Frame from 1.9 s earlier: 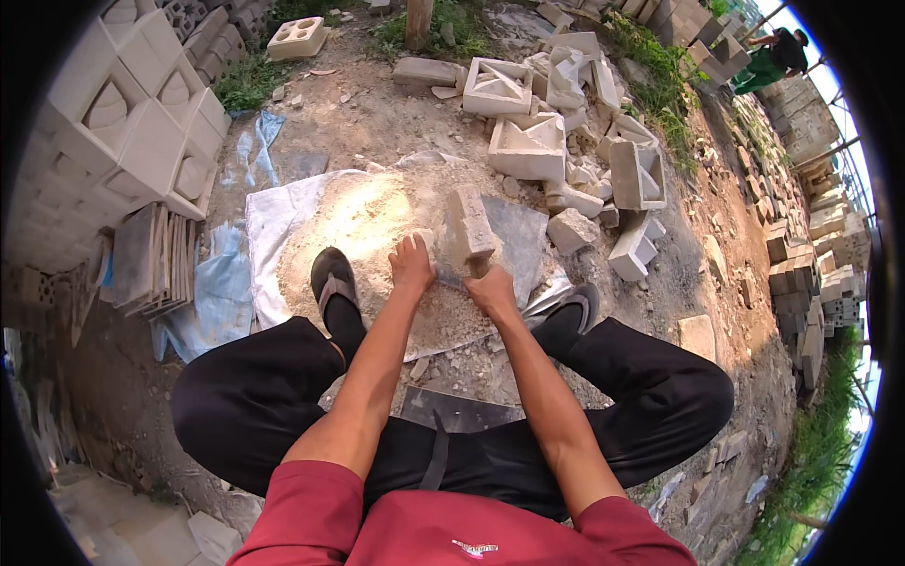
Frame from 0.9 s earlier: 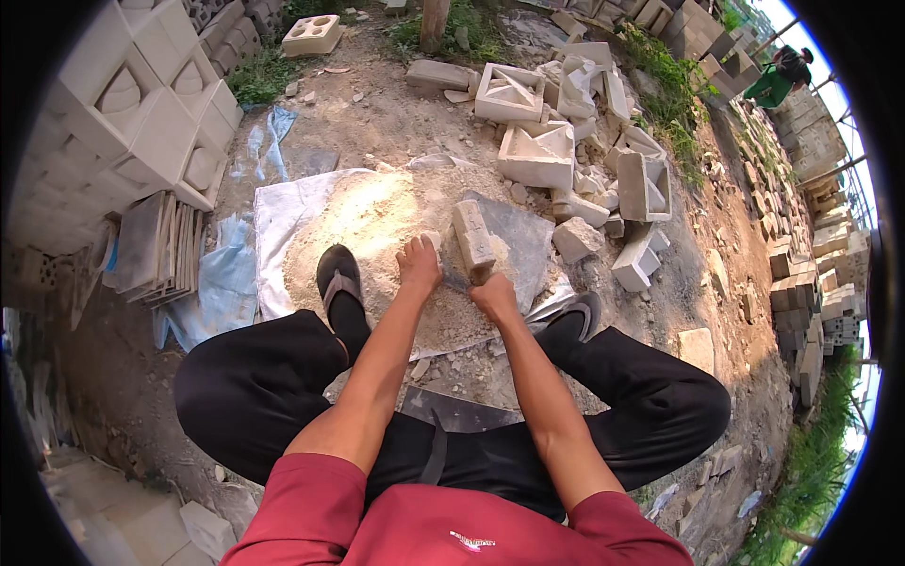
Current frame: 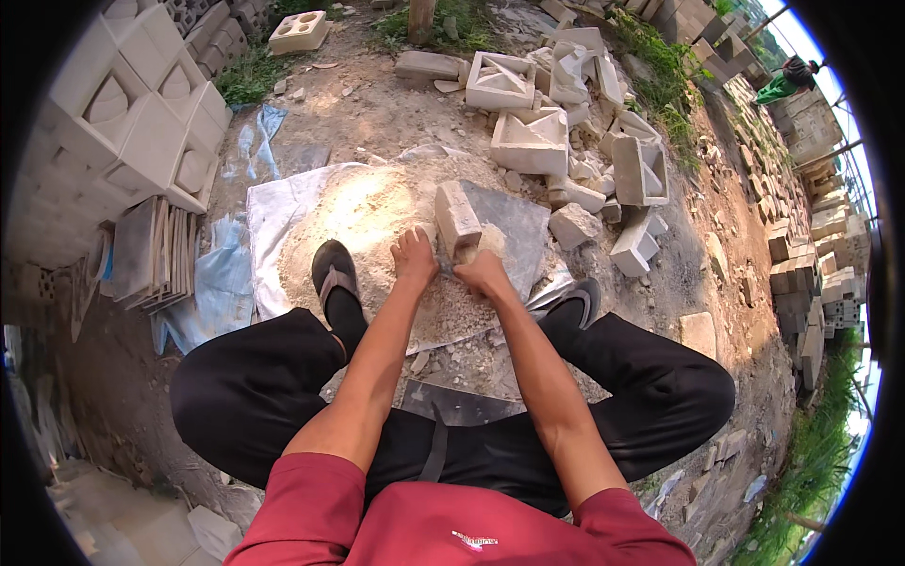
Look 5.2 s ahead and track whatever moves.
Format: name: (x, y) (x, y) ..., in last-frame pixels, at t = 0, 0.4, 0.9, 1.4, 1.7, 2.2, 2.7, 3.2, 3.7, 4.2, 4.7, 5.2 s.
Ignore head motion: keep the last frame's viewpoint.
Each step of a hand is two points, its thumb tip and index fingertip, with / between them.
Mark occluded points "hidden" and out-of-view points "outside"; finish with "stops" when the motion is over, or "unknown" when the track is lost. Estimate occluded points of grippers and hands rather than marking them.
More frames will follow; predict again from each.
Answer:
wooden mallet: (457, 219) (471, 221) (479, 209) (490, 220) (472, 223) (476, 223) (469, 237) (463, 235) (480, 217) (545, 190) (567, 145) (490, 141)
square gray slab: (498, 241) (498, 241) (498, 241) (498, 241) (498, 241) (498, 241) (498, 241) (498, 241) (498, 241) (489, 240) (499, 225) (467, 232)
small pale concrete chunk: (423, 232) (425, 233) (427, 232) (430, 231) (427, 232) (431, 232) (431, 230) (419, 226) (398, 212) (415, 209) (428, 195) (400, 127)
left hand: (435, 258)/(420, 226) (437, 257)/(422, 225) (436, 258)/(420, 225) (438, 258)/(421, 225) (435, 260)/(421, 227) (436, 257)/(422, 227) (438, 255)/(423, 227) (426, 252)/(411, 217) (417, 221)/(381, 198) (432, 220)/(394, 188) (448, 205)/(411, 178) (418, 130)/(396, 122)
right hand: (463, 270)/(474, 273) (478, 271)/(491, 272) (473, 265)/(489, 267) (478, 274)/(493, 276) (470, 282)/(487, 277) (467, 275)/(480, 275) (468, 285)/(481, 279) (465, 287)/(480, 277) (479, 272)/(486, 273) (529, 227)/(541, 230) (534, 190)/(544, 187) (481, 205)/(495, 175)

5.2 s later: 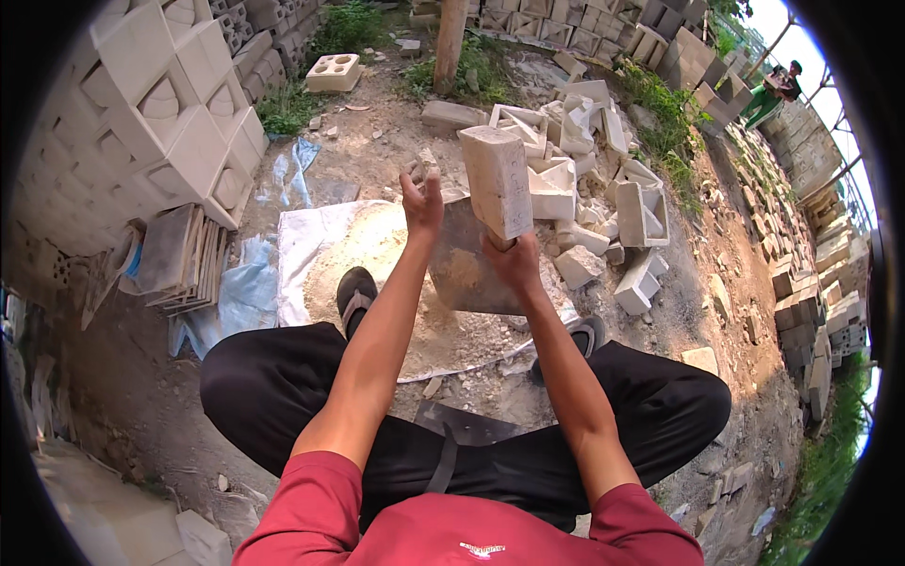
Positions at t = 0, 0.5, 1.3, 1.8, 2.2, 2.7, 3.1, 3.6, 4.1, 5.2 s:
wooden mallet: (498, 184) (513, 177) (596, 201) (554, 232) (540, 256) (588, 256) (553, 199) (524, 236) hidden (579, 238)
square gray slab: (478, 258) (483, 247) (493, 248) (502, 261) (498, 255) (480, 242) (492, 248) (492, 258) (511, 239) (495, 268)
small pale concrete chunk: (421, 170) (460, 165) (473, 176) (492, 187) (482, 181) (451, 178) (480, 187) (479, 186) (394, 176) (418, 168)
left hand: (437, 173)/(418, 166) (477, 177)/(454, 154) (478, 186)/(466, 163) (503, 202)/(489, 173) (489, 195)/(475, 170) (462, 183)/(442, 171) (493, 195)/(465, 174) (479, 190)/(466, 173) (379, 178)/(388, 174) (392, 156)/(411, 158)
right hand: (489, 240)/(502, 214) (500, 234)/(508, 207) (598, 241)/(606, 246) (589, 265)/(594, 254) (580, 281)/(581, 262) (621, 271)/(617, 240) (555, 241)/(554, 230) (519, 268)/(529, 259) (549, 228)/(553, 244) (573, 216)/(570, 216)

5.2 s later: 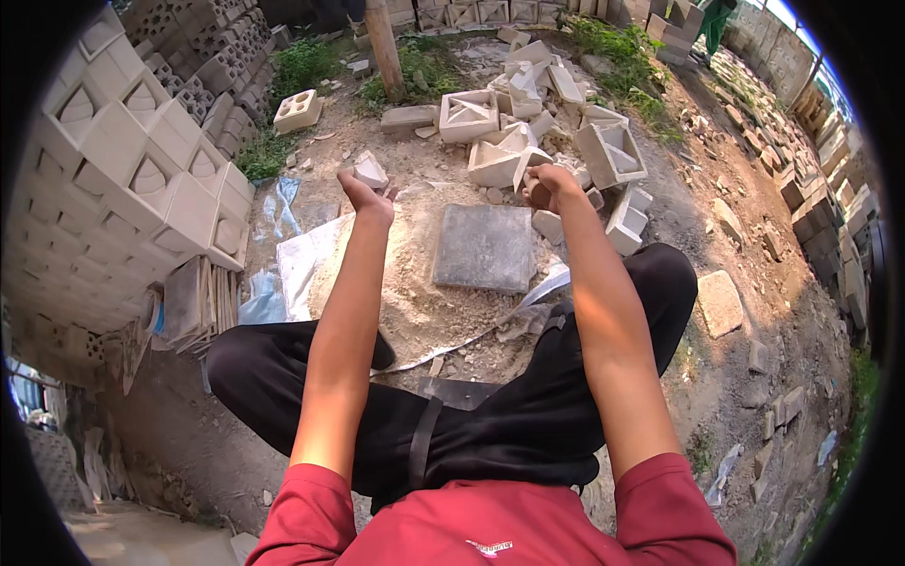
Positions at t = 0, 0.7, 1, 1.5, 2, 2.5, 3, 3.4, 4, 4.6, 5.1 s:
wooden mallet: (537, 191) (540, 222) (539, 192) (518, 233) (511, 229) (492, 214) (509, 214) (495, 219) (491, 237) (500, 231) (485, 219)
small pale concrete chunk: (369, 171) (390, 191) (410, 219) (465, 251) (470, 258) (461, 259) (468, 260) stops
left hand: (341, 167)/(363, 165) (386, 167)/(387, 179) (428, 213)/(409, 215) (472, 272)/(460, 245) (473, 269)/(463, 260) (461, 267)/(452, 259) stops
right hand: (524, 171)/(524, 173) (529, 214)/(528, 215) (526, 193)/(530, 200) (505, 268)/(520, 274) (496, 263)/(502, 271) (478, 259)/(484, 263) (485, 257)/(491, 259) (478, 265)/(487, 262) (484, 271)/(496, 267) (489, 272)/(502, 268) (482, 262)/(493, 255)

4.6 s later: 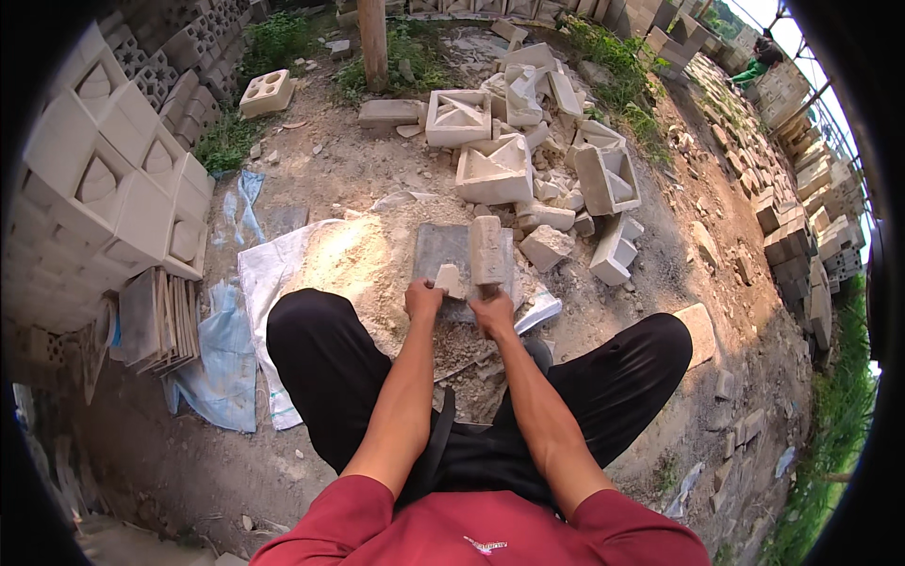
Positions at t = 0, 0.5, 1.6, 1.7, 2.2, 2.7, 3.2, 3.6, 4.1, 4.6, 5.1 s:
wooden mallet: (486, 255) (472, 242) (466, 257) (473, 250) (468, 245) (466, 265) (477, 268) (472, 268) (483, 260) (471, 246) (502, 238)
right hand: (473, 300)/(485, 293) (468, 291)/(478, 281) (472, 300)/(482, 293) (470, 297)/(480, 291) (462, 297)/(473, 287) (467, 310)/(477, 300) (474, 314)/(488, 308) (474, 313)/(484, 307) (476, 304)/(487, 298) (463, 296)/(476, 289) (487, 284)/(500, 281)

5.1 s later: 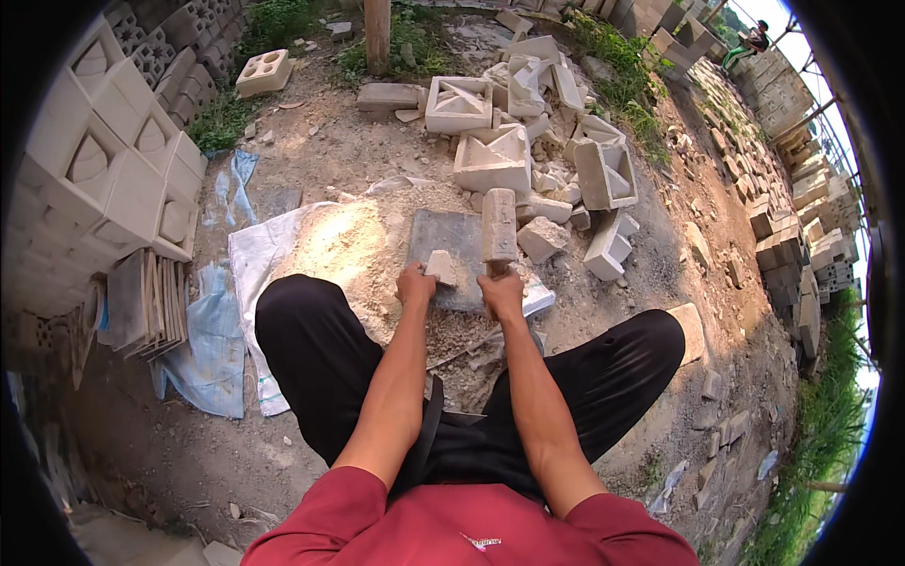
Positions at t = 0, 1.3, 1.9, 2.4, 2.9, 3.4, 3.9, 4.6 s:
wooden mallet: (498, 229) (465, 257) (468, 238) (480, 247) (476, 244) (457, 263) (459, 264) (460, 247)
left hand: (437, 277)/(423, 267) (439, 279)/(424, 269) (434, 278)/(419, 269) (441, 279)/(434, 245) (433, 291)/(418, 262) stops
right hand: (481, 275)/(494, 272) (459, 302)/(472, 296) (458, 286)/(470, 278) (472, 297)/(482, 288) (459, 292)/(473, 287) (450, 303)/(466, 294) (457, 309)/(467, 302) (456, 297)/(467, 290)

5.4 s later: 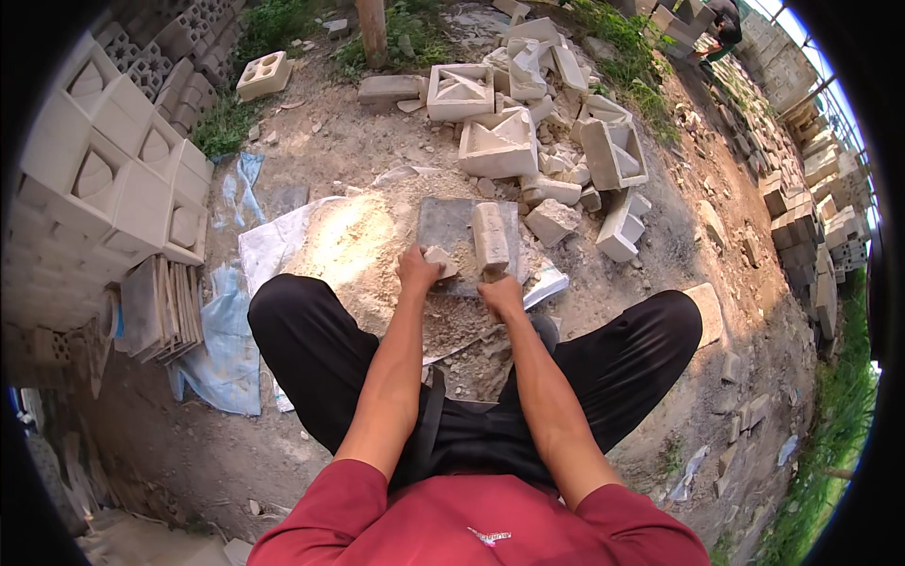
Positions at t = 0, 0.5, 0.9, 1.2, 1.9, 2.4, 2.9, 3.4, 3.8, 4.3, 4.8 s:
wooden mallet: (489, 239) (486, 238) (484, 241) (482, 240) (475, 232) (487, 238) (472, 231) (475, 239) (469, 241) (465, 235) (457, 230)
small pale concrete chunk: (440, 262) (429, 265) (429, 265) (433, 260) (439, 270) (461, 257) (437, 265) (440, 264) (441, 263) (437, 262) (428, 263)
left hand: (442, 265)/(424, 251) (422, 257)/(410, 251) (431, 255)/(416, 243) (449, 276)/(423, 254) (445, 277)/(441, 254) (462, 259)/(448, 243) (444, 280)/(425, 257) (443, 280)/(427, 256) (444, 280)/(428, 254) (439, 277)/(425, 251) (433, 279)/(416, 257)
right hand: (481, 286)/(493, 285) (480, 286)/(491, 283) (481, 288)/(491, 284) (481, 288)/(491, 284) (471, 279)/(481, 271) (480, 286)/(490, 285) (462, 277)/(475, 274) (474, 286)/(487, 282) (466, 288)/(481, 282) (465, 283)/(477, 278) (460, 276)/(470, 275)

